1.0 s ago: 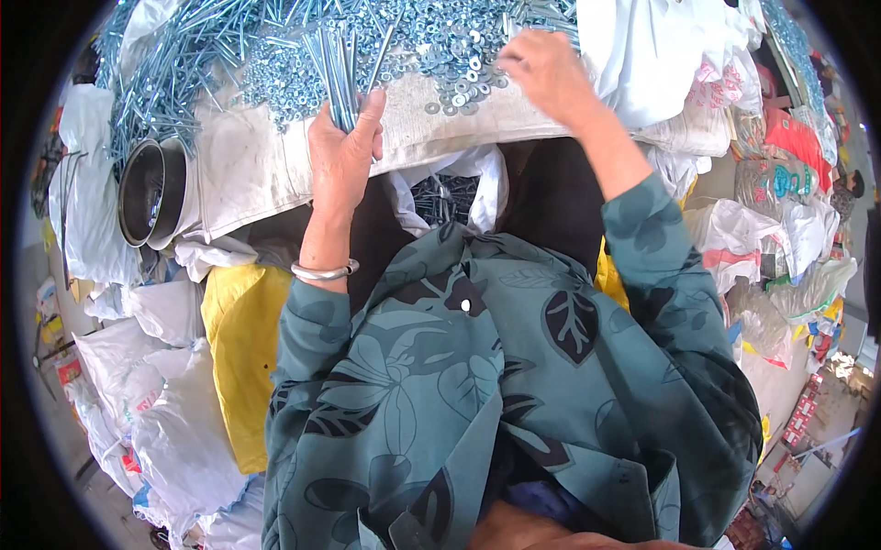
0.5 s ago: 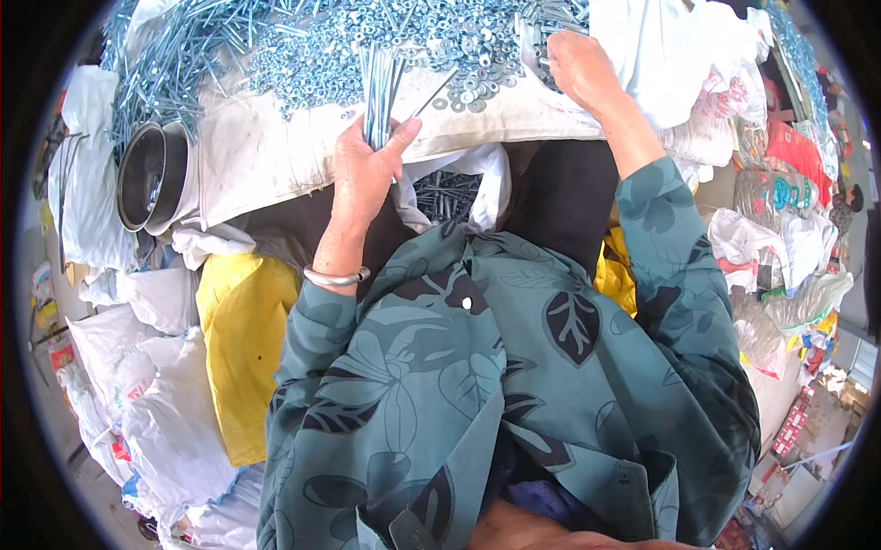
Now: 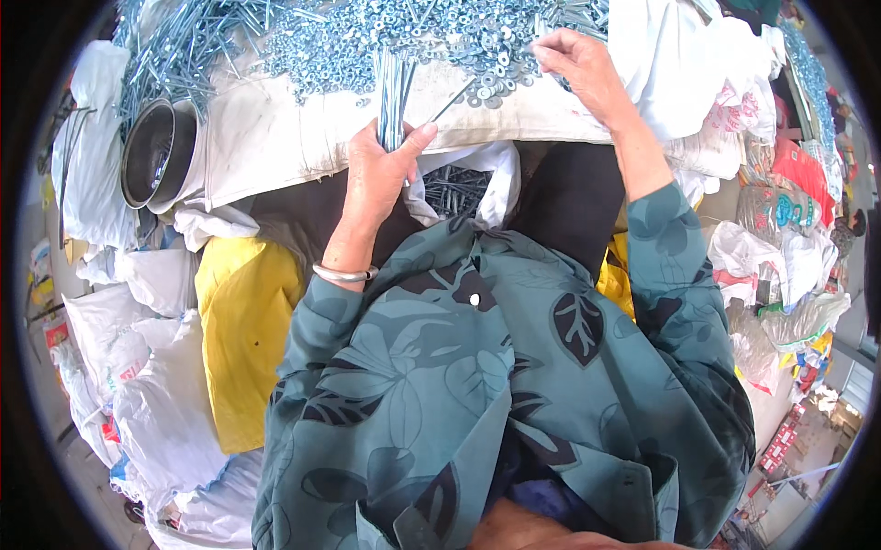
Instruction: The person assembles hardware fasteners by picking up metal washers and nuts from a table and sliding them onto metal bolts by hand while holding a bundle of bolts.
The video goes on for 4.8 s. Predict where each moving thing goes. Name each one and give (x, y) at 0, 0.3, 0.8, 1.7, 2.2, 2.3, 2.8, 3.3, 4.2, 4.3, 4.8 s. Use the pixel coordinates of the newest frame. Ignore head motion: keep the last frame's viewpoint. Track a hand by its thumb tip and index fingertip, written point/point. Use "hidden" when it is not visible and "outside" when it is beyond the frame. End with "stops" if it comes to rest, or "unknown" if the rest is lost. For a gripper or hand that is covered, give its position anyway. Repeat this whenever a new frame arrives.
bundle of long metal bolts: (392, 103) (394, 105) (331, 113) (305, 117) (317, 115) (326, 114) (347, 119) (372, 121) (363, 115) (355, 120) (352, 118)
single long metal bolt: (450, 104) (454, 107) (381, 82) (349, 81) (365, 84) (372, 88) (398, 102) (424, 111) (413, 99) (404, 100) (402, 95)
metal sleeve tube: (544, 59) (483, 85) (378, 92) (348, 90) (362, 92) (369, 96) (394, 110) (419, 118) (409, 106) (400, 109) (397, 105)
flat metal washer: hidden hidden hidden hidden hidden hidden (448, 75) (441, 77) (417, 92) (406, 94) (402, 91)
left hand: (433, 129)/(415, 140) (434, 132)/(415, 142) (371, 115)/(369, 127) (343, 114)/(344, 127) (357, 114)/(354, 130) (362, 118)/(359, 133) (386, 130)/(378, 144) (407, 139)/(396, 152) (400, 126)/(393, 144) (393, 127)/(386, 144) (391, 124)/(385, 143)
right hand: (539, 56)/(539, 57) (487, 75)/(480, 79) (463, 101)/(459, 92) (427, 70)/(433, 66) (442, 72)/(440, 67) (445, 72)/(443, 69) (457, 81)/(451, 76) (443, 82)/(440, 75) (455, 20)/(456, 5) (441, 17)/(434, 7) (382, 5)/outside

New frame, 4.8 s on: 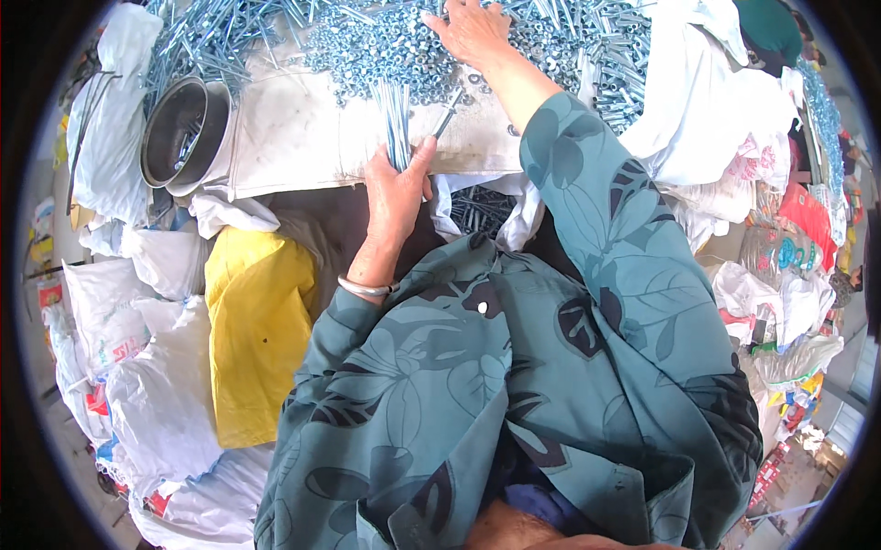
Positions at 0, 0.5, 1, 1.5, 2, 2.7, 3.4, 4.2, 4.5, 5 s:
bundle of long metal bolts: (396, 128) (388, 125) (341, 133) (343, 131) (405, 136) (405, 133) (414, 133) (400, 71) (422, 66) (434, 63)
single long metal bolt: (449, 113) (439, 109) (386, 96) (388, 93) (456, 128) (458, 129) (464, 124) (466, 101) (464, 105) (461, 108)
metal sleeve tube: (443, 122) (434, 119) (384, 105) (386, 104) (450, 137) (450, 138) (460, 131) (466, 97) (464, 103) (461, 105)
flat metal washer: (450, 109) (440, 105) (387, 89) (388, 86) (458, 125) (460, 128) (466, 118) hidden hidden hidden
small metal nut: hidden hidden hidden hidden (487, 99) (478, 109) (471, 111) (466, 115) hidden hidden
left hand: (435, 140)/(426, 158) (424, 138)/(419, 153) (383, 129)/(385, 143) (380, 126)/(379, 138) (438, 152)/(429, 160) (442, 156)/(425, 165) (451, 148)/(449, 158) (455, 90)/(451, 82) (467, 87)/(459, 82) (477, 82)/(460, 76)
right hand: (436, 16)/(459, 5) (450, 58)/(454, 43) (405, 94)/(399, 74) (423, 129)/(415, 107) (488, 99)/(490, 88) (482, 110)/(474, 107) (474, 117)/(460, 122) (467, 115)/(470, 101) (464, 125)/(470, 115) (460, 128)/(471, 111)

